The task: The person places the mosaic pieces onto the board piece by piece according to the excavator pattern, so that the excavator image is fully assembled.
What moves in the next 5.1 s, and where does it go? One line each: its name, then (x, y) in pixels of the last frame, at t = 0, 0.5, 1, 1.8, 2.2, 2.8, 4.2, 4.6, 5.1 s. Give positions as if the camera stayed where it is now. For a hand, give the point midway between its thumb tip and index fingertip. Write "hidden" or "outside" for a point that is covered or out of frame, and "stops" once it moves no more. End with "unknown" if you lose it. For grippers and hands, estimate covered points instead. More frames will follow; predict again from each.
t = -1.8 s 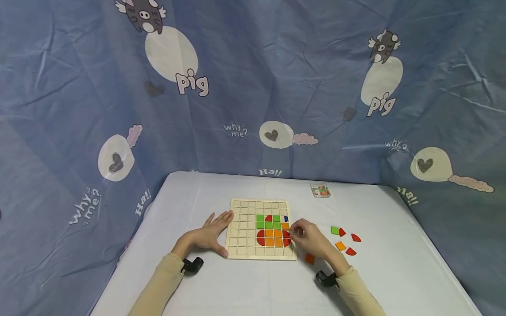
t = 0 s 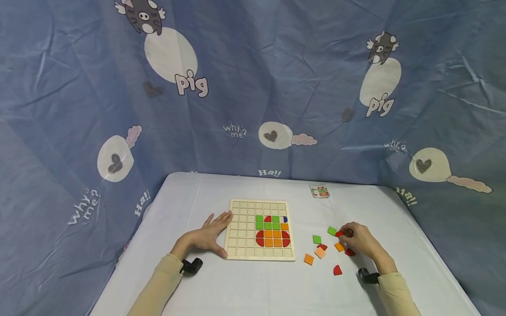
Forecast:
red quarter-circle mosaic piece: (338, 233) (320, 224) (272, 212) (259, 212) stops
orange square mosaic piece: (339, 248) (339, 248) (339, 248) (339, 248) (339, 248) hidden (338, 245) (318, 229) (280, 211)
right hand: (334, 236) (315, 226) (269, 213) (254, 212) (255, 212) (276, 216) (333, 246) (313, 230) (276, 213)

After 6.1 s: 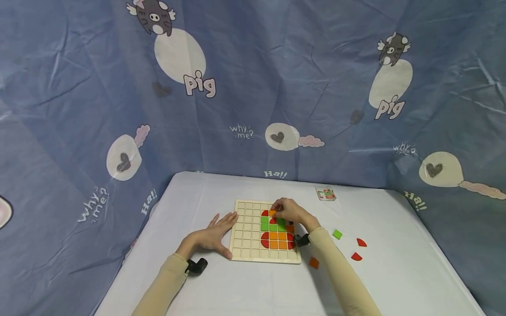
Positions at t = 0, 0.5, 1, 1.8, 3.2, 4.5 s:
red quarter-circle mosaic piece: (361, 242) (361, 242) (362, 242) (362, 242) (309, 217) (280, 214)
right hand: (267, 213) (273, 212) (311, 227) (355, 244) (302, 219) (275, 214)

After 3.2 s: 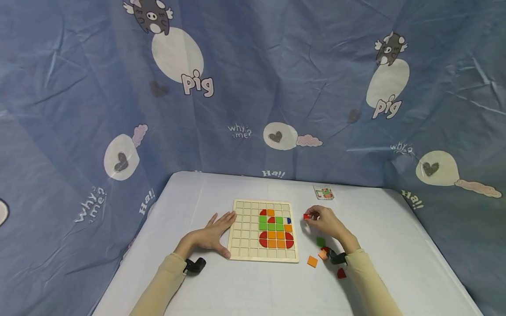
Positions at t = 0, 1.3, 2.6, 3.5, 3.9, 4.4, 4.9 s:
red quarter-circle mosaic piece: (307, 216) (279, 213) stops
right hand: (300, 218) (273, 213) (306, 230) (322, 256) (325, 254) stops

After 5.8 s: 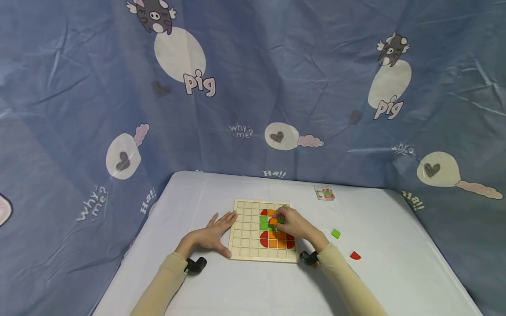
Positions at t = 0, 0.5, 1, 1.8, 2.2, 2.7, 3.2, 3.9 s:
orange square mosaic piece: (273, 221) (257, 218) stops
green square mosaic piece: (336, 233) (336, 233) (336, 233) (336, 233) (336, 233) (336, 233) (335, 232) (280, 218)
right hand: (269, 222) (252, 219) (250, 219) (267, 216) (309, 225) (331, 235) (330, 234) (276, 219)

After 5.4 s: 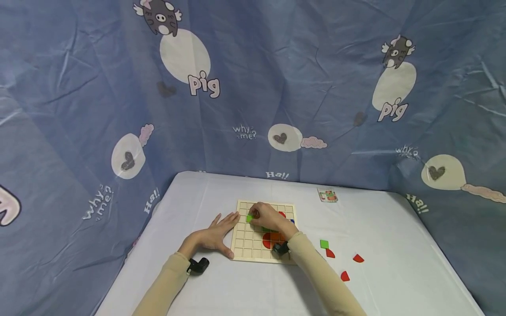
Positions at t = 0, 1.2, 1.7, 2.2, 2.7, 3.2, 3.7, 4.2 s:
red quarter-circle mosaic piece: (330, 253) (330, 253) (330, 253) (331, 252) (331, 251) (332, 252) (324, 243) (274, 224)
right hand: (244, 218) (245, 220) (251, 219) (296, 238) (324, 252) (327, 253) (318, 245) (270, 225)

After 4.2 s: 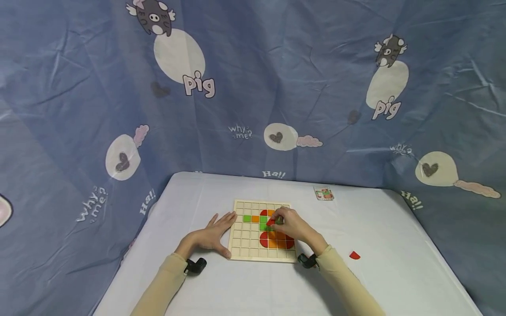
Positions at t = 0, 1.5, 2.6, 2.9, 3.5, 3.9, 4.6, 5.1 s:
red quarter-circle mosaic piece: (270, 223) (239, 218) stops
green square mosaic piece: hidden hidden (321, 241) (321, 242) (307, 234) (269, 229) (239, 226) (238, 226)
right hand: (266, 224) (235, 218) (313, 241) (316, 242) (303, 235) (265, 231) (234, 226) (233, 225)

